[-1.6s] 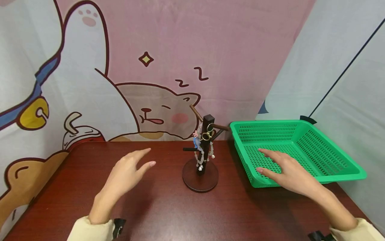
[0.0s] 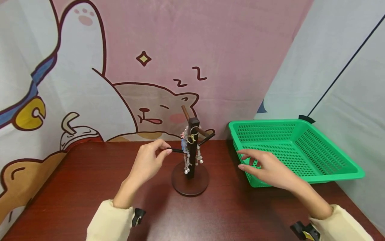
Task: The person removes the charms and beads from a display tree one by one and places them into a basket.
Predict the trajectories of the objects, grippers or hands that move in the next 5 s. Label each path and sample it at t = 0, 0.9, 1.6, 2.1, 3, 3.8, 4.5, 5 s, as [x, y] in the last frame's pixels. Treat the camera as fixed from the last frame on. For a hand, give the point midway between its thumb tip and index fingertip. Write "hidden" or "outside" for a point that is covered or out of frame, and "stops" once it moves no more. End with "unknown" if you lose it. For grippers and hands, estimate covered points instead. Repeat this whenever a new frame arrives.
dark wooden jewelry display tree: [192, 155] [181, 157] stops
blue fish keychain with gold ring: [188, 141] [188, 141] [173, 142] [177, 151] [188, 151] [202, 153] [226, 149] [247, 151]
left hand: [175, 150] [161, 151] stops
right hand: [242, 161] [198, 152] [182, 147] [187, 148] [201, 151] [215, 152] [236, 145] [259, 146]

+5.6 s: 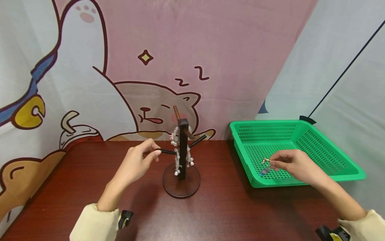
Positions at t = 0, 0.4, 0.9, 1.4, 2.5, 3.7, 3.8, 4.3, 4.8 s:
left hand: [163, 153] [163, 153] [163, 153] [163, 153] [164, 146] [170, 139] [170, 139] [171, 136] [177, 137]
right hand: [275, 164] [272, 165] [257, 157] [226, 148] [209, 145] [208, 153] stops

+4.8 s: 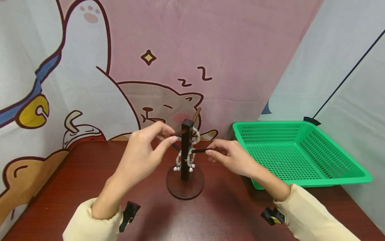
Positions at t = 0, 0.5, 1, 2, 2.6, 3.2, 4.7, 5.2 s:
pale bead bracelet with charms: [191, 158] [191, 158] [191, 158] [191, 158] [189, 161] [194, 162] [206, 173] [215, 167]
left hand: [179, 138] [173, 134] [169, 128] stops
right hand: [211, 155] [211, 161] [209, 163] [201, 159] [202, 161] [207, 162] [220, 168] [229, 164]

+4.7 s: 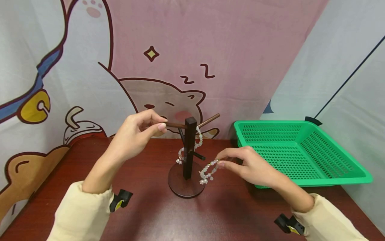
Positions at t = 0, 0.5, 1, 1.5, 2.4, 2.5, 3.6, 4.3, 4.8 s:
pale bead bracelet with charms: [209, 171] [218, 166] [233, 160] [255, 157] [273, 168] [273, 169] [270, 175] stops
right hand: [222, 166] [231, 162] [247, 156] [270, 153] [286, 165] [285, 166] [257, 156] [228, 152] [213, 148]

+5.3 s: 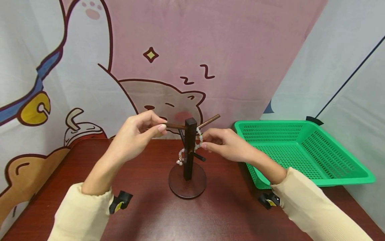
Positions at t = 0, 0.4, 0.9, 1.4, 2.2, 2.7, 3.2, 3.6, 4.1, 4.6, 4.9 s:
pale bead bracelet with charms: [199, 138] [199, 138] [201, 135] [209, 128] [225, 131] [224, 134] [230, 141] [242, 146] [264, 153] [275, 167] [274, 173]
right hand: [206, 146] [203, 142] [210, 139] [221, 133] [234, 127] [236, 132] [243, 136] [256, 143] [279, 149] [289, 164] [287, 171]

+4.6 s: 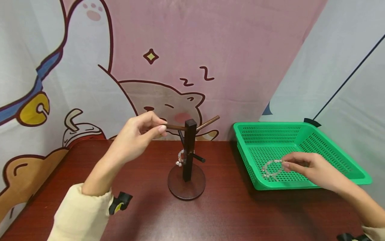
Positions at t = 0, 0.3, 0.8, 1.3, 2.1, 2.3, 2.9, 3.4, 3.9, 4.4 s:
pale bead bracelet with charms: [274, 168] [273, 174] [270, 175] stops
left hand: [169, 129] [170, 129] [170, 129] [170, 129] [170, 129] [170, 129] [170, 129] [171, 128] [171, 130] [183, 155]
right hand: [287, 165] [285, 172] [279, 165] [256, 158] [229, 138] [225, 129] [218, 121] [220, 122] [224, 127] [228, 135]

